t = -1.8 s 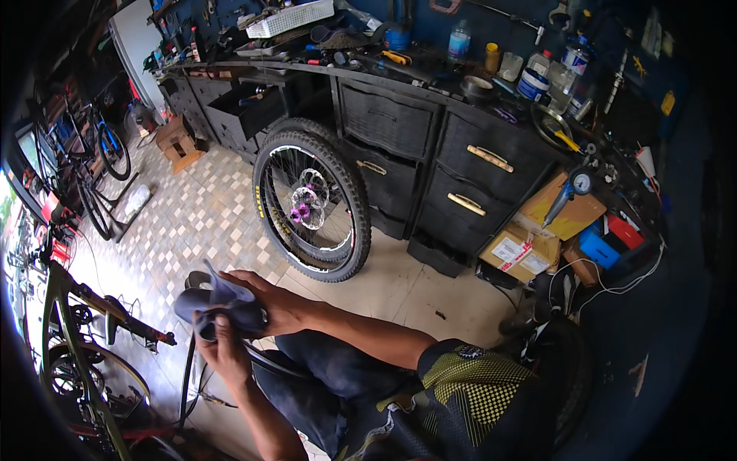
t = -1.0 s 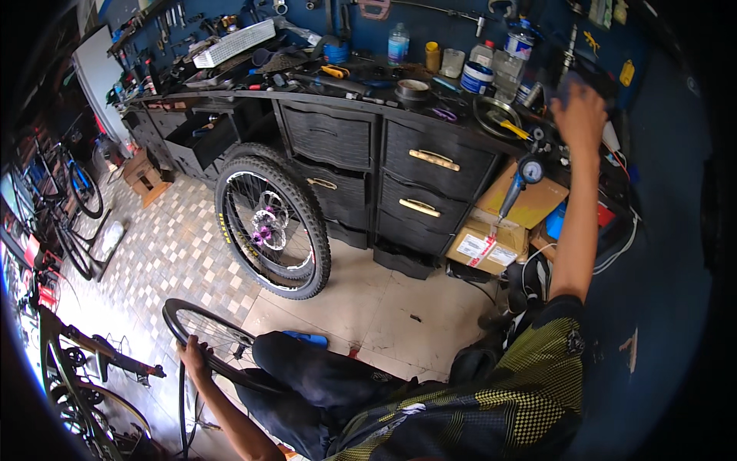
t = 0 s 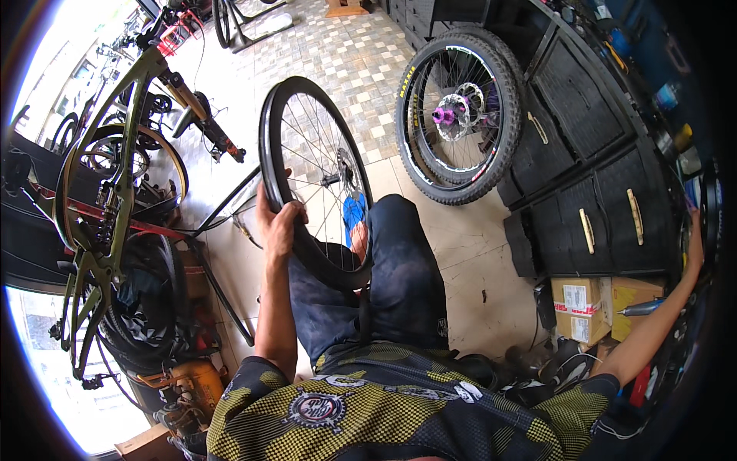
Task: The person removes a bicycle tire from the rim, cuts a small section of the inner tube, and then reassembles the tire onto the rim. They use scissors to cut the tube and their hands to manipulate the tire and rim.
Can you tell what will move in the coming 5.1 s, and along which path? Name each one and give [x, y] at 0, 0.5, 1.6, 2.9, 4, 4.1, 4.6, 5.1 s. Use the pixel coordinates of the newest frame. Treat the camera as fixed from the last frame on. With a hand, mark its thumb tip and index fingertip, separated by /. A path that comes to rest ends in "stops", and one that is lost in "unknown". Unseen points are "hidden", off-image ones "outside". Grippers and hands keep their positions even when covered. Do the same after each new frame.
black bicycle wheel without tire: [319, 181] [271, 165] [267, 197] [299, 191] [324, 196] stops
purple-handled scissors: [691, 196] hidden [463, 144] [490, 186] [471, 192] [471, 194] [442, 198] [406, 198]
left hand: [296, 201]/[283, 171] [230, 223]/[211, 185] [153, 255]/[165, 211] [299, 213]/[269, 184] [341, 220]/[308, 197] [341, 215]/[313, 193] [300, 203]/[298, 193] [304, 203]/[298, 192]
right hand: [696, 212]/[698, 210] [641, 108]/[647, 99] [449, 144]/[452, 135] [477, 182]/[472, 175] [457, 188]/[453, 176] [454, 189]/[450, 176] [430, 201]/[426, 182] [399, 208]/[398, 192]

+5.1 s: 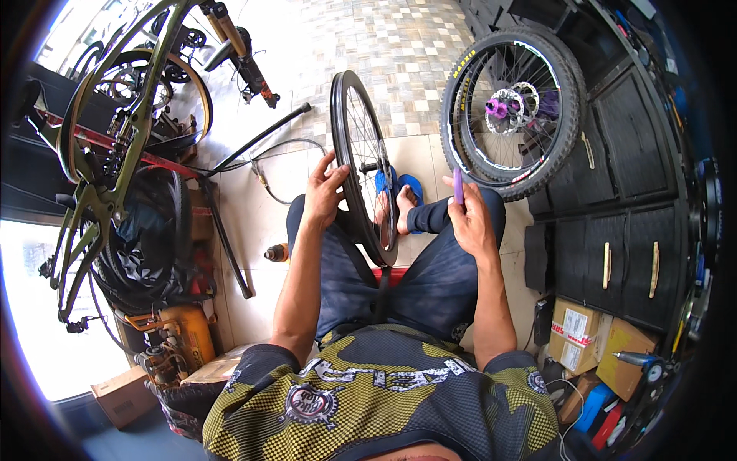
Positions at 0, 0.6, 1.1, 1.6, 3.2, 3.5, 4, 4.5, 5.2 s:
purple-handled scissors: [458, 188] [449, 201] [447, 202] [457, 195] [421, 177] [422, 174] [423, 173] [449, 167] [459, 174]
left hand: [343, 167]/[337, 153] [354, 172]/[347, 154] [355, 167]/[346, 155] [362, 168]/[353, 153] [385, 186]/[370, 162] [386, 183]/[372, 159] [385, 181]/[370, 156] [381, 172]/[369, 158] [374, 175]/[362, 158]
right hand: [448, 196]/[449, 179] [433, 202]/[430, 187] [437, 199]/[430, 190] [450, 188]/[442, 183] [384, 175]/[384, 164] [384, 174]/[385, 163] [386, 171]/[387, 160] [405, 163]/[410, 152] [418, 169]/[423, 158]

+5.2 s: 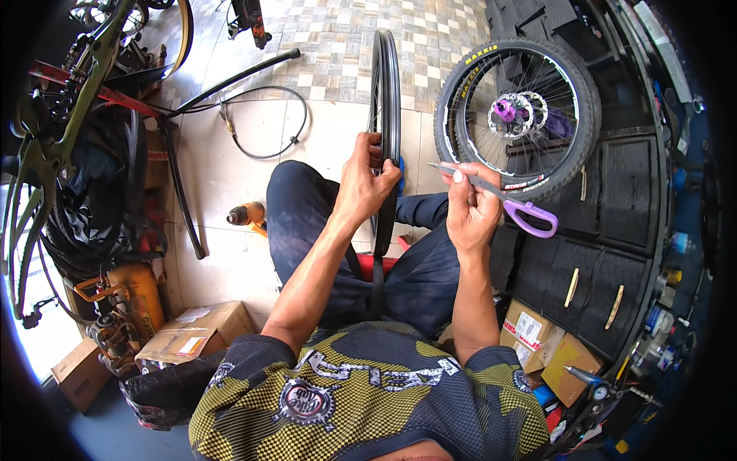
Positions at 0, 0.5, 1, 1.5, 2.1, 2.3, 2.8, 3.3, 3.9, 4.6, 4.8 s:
purple-handled scissors: [500, 197] [466, 187] [458, 188] [456, 190] [458, 193] [457, 192] [452, 193] [449, 192] [455, 162] [469, 169] [473, 170]
left hand: [391, 162]/[378, 138] [393, 169]/[381, 138] [396, 169]/[383, 138] [399, 174]/[386, 141] [400, 175]/[388, 140] [400, 175]/[388, 140] [400, 176]/[387, 139] [404, 175]/[392, 138] [410, 177]/[397, 140] stops
right hand: [456, 177]/[464, 166] [420, 170]/[424, 157] [412, 169]/[415, 157] [413, 170]/[417, 158] [416, 172]/[420, 160] [415, 172]/[418, 162] [411, 171]/[413, 163] [415, 176]/[410, 164] [418, 156]/[425, 158] [422, 166]/[424, 161] [424, 162]/[432, 167]

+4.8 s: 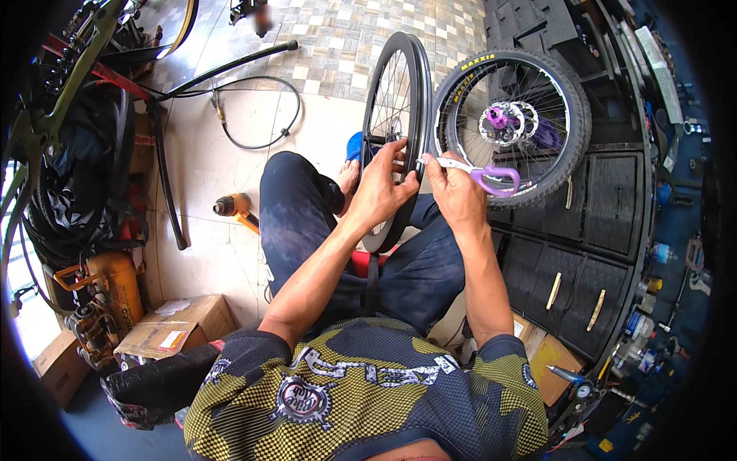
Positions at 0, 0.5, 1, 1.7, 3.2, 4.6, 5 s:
purple-handled scissors: [473, 172] [471, 169] [477, 179] [484, 195] hidden hidden hidden
black valve stem: hidden hidden hidden hidden [619, 317] [431, 165] [428, 162]
left hand: [414, 176]/[403, 140] [419, 178]/[408, 142] [418, 179]/[407, 143] [415, 178]/[405, 143] [362, 127]/[358, 130] [423, 193]/[405, 155] [428, 196]/[409, 154]
right hand: [427, 161]/[433, 166] [430, 157]/[436, 162] [432, 175]/[429, 172] [450, 181]/[445, 170] [617, 321]/[620, 314] [451, 178]/[444, 164] [449, 177]/[441, 163]

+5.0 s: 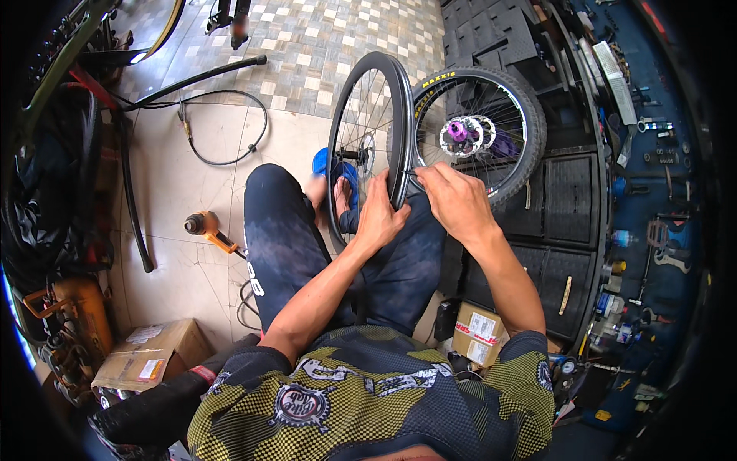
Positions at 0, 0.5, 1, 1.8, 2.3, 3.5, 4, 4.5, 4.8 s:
black bicycle wheel without tire: [370, 150] [369, 150] [370, 152] [373, 156] [373, 158] [376, 160] stops
black valve stem: [411, 173] [409, 174] [412, 177] [413, 180] hidden [424, 181] [428, 181] [431, 182] [434, 183]
left hand: [404, 205]/[386, 167] [408, 207]/[388, 168] [413, 212]/[391, 172] [415, 216]/[391, 170] [416, 214]/[383, 164] [420, 213]/[398, 168] [423, 217]/[402, 171] [427, 213]/[407, 171] [431, 208]/[420, 177]
right hand: [430, 185]/[423, 173] [422, 184]/[426, 182] [418, 186]/[425, 183] [416, 184]/[424, 181] [416, 183]/[424, 179] [431, 189]/[437, 184] [432, 188]/[440, 188] [442, 193]/[447, 190] [442, 196]/[447, 192]

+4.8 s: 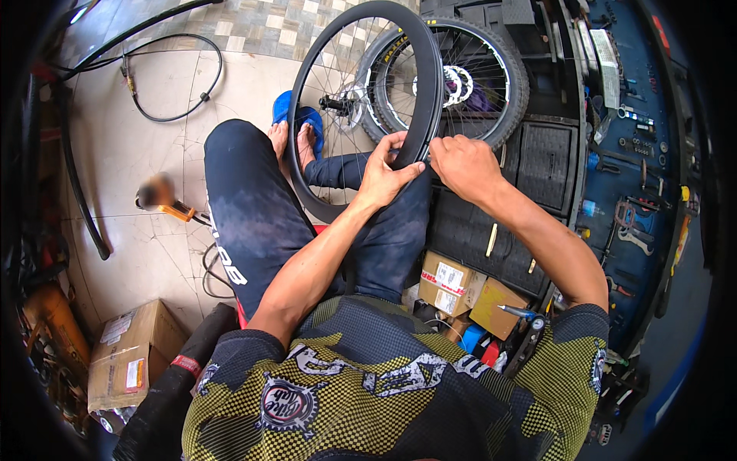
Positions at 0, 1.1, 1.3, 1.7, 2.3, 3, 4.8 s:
black valve stem: [430, 143] [435, 151] [436, 152] hidden hidden [450, 158] [445, 153]
left hand: [422, 168]/[409, 133] [428, 176]/[415, 143] [429, 175]/[416, 143] [426, 174]/[414, 141] [431, 180]/[414, 149] [431, 176]/[408, 137] [451, 178]/[413, 136]
right hand: [437, 158]/[443, 153] [436, 151]/[442, 163] [439, 152]/[435, 159] [444, 165]/[449, 162] [440, 156]/[443, 169] [483, 111]/[436, 121] [470, 100]/[433, 112]

